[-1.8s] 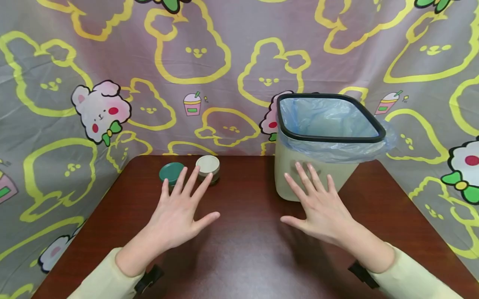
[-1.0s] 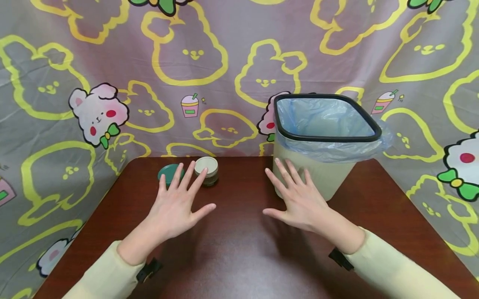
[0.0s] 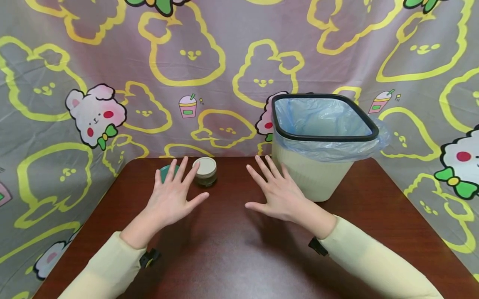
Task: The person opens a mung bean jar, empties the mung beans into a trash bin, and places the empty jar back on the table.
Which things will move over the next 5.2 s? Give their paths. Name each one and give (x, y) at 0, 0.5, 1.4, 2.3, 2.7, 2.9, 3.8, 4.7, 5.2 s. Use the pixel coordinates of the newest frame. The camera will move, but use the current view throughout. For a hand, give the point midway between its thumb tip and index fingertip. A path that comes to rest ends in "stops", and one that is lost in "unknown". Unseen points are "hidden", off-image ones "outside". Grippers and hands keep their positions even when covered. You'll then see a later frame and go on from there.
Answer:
clear jar of mung beans: (206, 177) (206, 177) (206, 177) (206, 177) (206, 177) (206, 177) (208, 179) (221, 171) (226, 172)
cream jar lid: (204, 166) (204, 166) (204, 166) (204, 166) (204, 166) (204, 166) (206, 166) (213, 163) (217, 163)

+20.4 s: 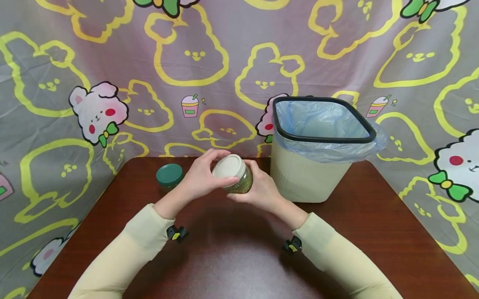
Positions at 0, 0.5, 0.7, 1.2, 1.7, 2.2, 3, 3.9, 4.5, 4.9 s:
clear jar of mung beans: (239, 179) (239, 179) (239, 178) (239, 178) (240, 178) (250, 176) (257, 169) (280, 135) (319, 103) (333, 95)
cream jar lid: (228, 169) (228, 170) (228, 170) (227, 169) (221, 159) (217, 164) (218, 192) (216, 196) stops
left hand: (234, 167) (236, 167) (235, 168) (230, 170) (222, 158) (216, 160) (220, 192) (227, 173) (264, 142) (284, 132)
right hand: (234, 179) (234, 179) (236, 179) (235, 179) (239, 179) (249, 177) (256, 171) (277, 135) (316, 102) (332, 94)

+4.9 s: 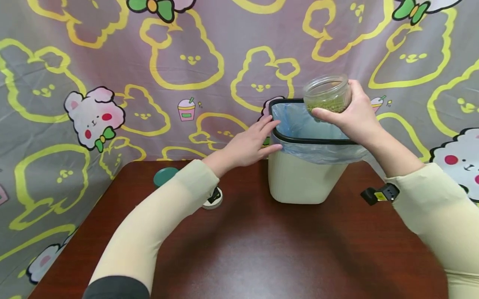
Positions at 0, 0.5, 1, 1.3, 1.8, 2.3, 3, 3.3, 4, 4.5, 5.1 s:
clear jar of mung beans: (327, 97) (336, 90) (341, 82) (345, 65) (346, 59) (339, 68) (342, 66) (342, 69) (342, 73) stops
right hand: (327, 96) (336, 89) (344, 81) (350, 67) (349, 61) (345, 68) (347, 65) (347, 68) (346, 73) stops

